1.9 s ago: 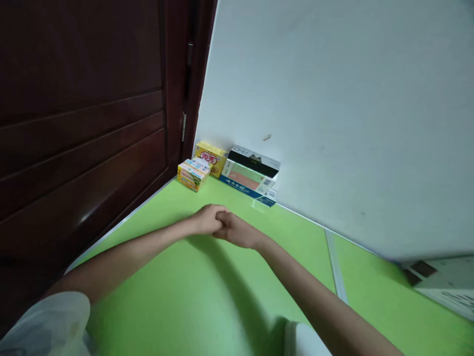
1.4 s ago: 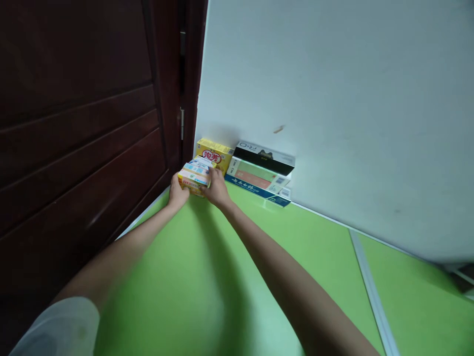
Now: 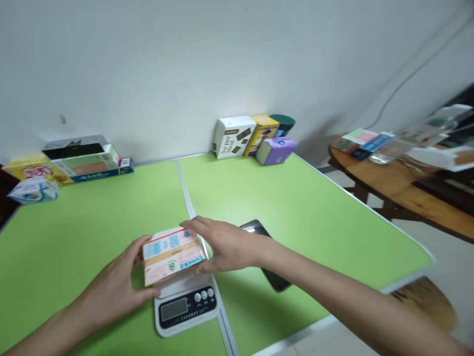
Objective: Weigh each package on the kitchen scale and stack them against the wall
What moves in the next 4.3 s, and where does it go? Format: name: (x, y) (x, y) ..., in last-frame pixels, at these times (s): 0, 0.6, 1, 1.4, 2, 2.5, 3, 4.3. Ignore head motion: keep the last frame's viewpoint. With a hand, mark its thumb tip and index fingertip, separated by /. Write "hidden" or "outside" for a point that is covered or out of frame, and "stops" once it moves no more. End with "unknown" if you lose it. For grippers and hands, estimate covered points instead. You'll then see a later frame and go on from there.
orange and pink striped package: (174, 256) (196, 234) (281, 173) (304, 161) (295, 155) (288, 160) stops
black and silver R&O box: (76, 147) (76, 147) (76, 147) (76, 147) (76, 147) (76, 147) (76, 147) (84, 157)
left hand: (156, 284)/(151, 239) (175, 253)/(168, 224) (273, 190)/(260, 172) (300, 171)/(291, 155) (290, 168)/(272, 151) (272, 184)/(262, 170) (175, 226)/(189, 216) (75, 175)/(61, 157)
right hand: (200, 269)/(181, 226) (223, 252)/(208, 206) (293, 180)/(287, 176) (308, 166)/(308, 166) (304, 155)/(299, 156) (279, 179)/(279, 171) (171, 232)/(166, 235) (109, 162)/(106, 154)

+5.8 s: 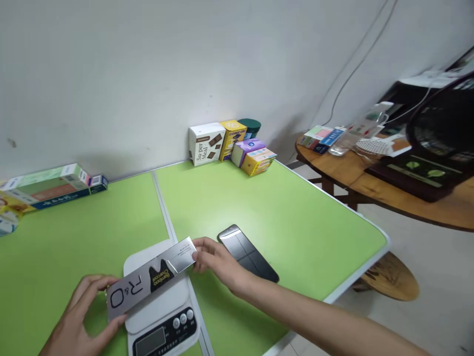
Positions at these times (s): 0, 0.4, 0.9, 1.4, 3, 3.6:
black and silver R&O box: (152, 278) (208, 194) (219, 120) (213, 119) hidden hidden
light green toothpaste box: (46, 181) (46, 181) (46, 181) (46, 181) (48, 188) (54, 192)
left hand: (118, 301)/(116, 282) (192, 203)/(182, 191) (209, 122)/(203, 115) (200, 125)/(194, 116) (48, 202)/(21, 192) (50, 220)/(26, 202)
right hand: (192, 255)/(190, 248) (242, 188)/(238, 185) (235, 118)/(236, 117) (226, 122)/(228, 122) (72, 189)/(74, 185) (82, 193)/(77, 185)

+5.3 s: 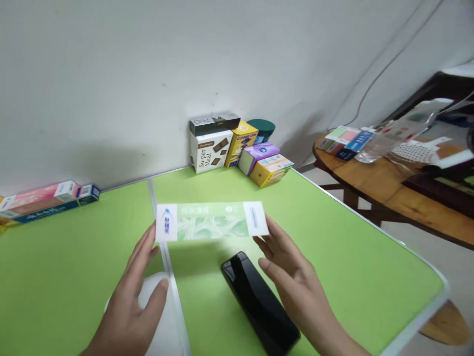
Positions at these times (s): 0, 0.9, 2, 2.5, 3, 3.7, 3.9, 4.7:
black and silver R&O box: (215, 124) (215, 124) (228, 145) (227, 118) (217, 111) (213, 115) stops
light green toothpaste box: (212, 222) (220, 109) (215, 128) stops
pink toothpaste box: (41, 199) (41, 199) (41, 199) (41, 199) (41, 199) (41, 199) (41, 199) (64, 198)
left hand: (163, 271)/(151, 229) (205, 124)/(196, 103) (210, 142)/(205, 138) (208, 128)/(197, 110) (201, 128)/(194, 113) (190, 188)/(195, 184) (151, 241)/(159, 239) (34, 227)/(20, 216)
right hand: (260, 250)/(263, 215) (241, 113)/(241, 100) (238, 130)/(242, 129) (241, 116)/(246, 108) (232, 111)/(234, 110) (196, 186)/(191, 188) (151, 247)/(140, 251) (64, 205)/(65, 199)

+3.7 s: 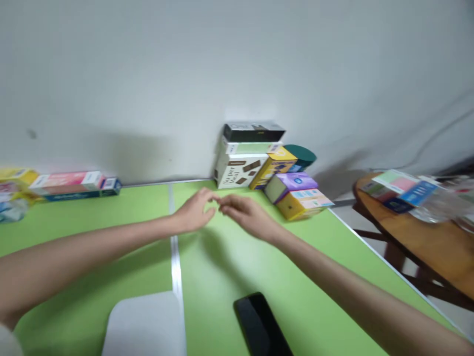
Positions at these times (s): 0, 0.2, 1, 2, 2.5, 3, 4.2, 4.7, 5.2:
pink toothpaste box: (67, 182) (67, 182) (91, 184) (143, 348) outside (219, 265) (255, 121) (257, 117) (257, 117)
left hand: (216, 209)/(221, 204) (165, 257)/(173, 256) (57, 207)/(48, 193) unknown
right hand: (224, 208)/(218, 209) (166, 266)/(154, 266) (87, 193)/(89, 187) outside/(196, 335) outside/(199, 341) (317, 352)/(308, 280) (283, 128)/(292, 119) (169, 264)/(153, 250) (88, 224)/(95, 208)

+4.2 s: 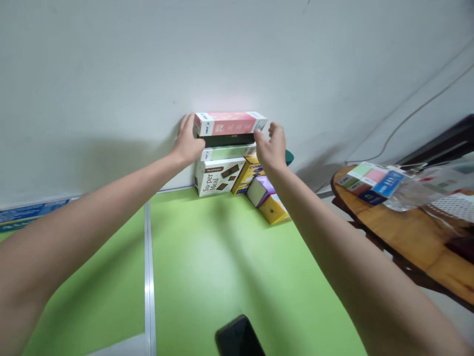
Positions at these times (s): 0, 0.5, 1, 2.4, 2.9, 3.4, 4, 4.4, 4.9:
dark blue toothpaste box: (33, 214) (33, 214) (33, 214) outside outside outside (187, 167) (190, 159) (191, 163)
right hand: (253, 131)/(261, 122) (125, 309)/(107, 292) (37, 260)/(49, 237) unknown

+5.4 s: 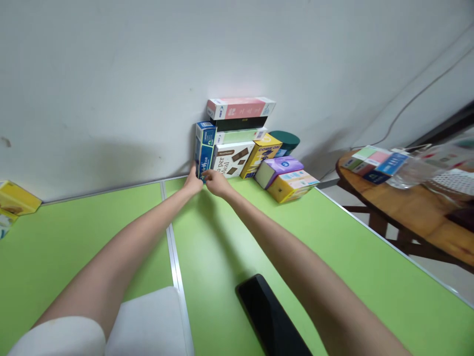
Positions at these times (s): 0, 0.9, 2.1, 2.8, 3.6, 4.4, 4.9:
white and blue soap box: (4, 226) (4, 226) (33, 238) (150, 328) (141, 316) (232, 175) (236, 174)
right hand: (208, 182)/(200, 175) (191, 200)/(181, 194) outside outside/(167, 315) (185, 353)/(167, 316) (242, 180)/(250, 169) (242, 186)/(244, 175)

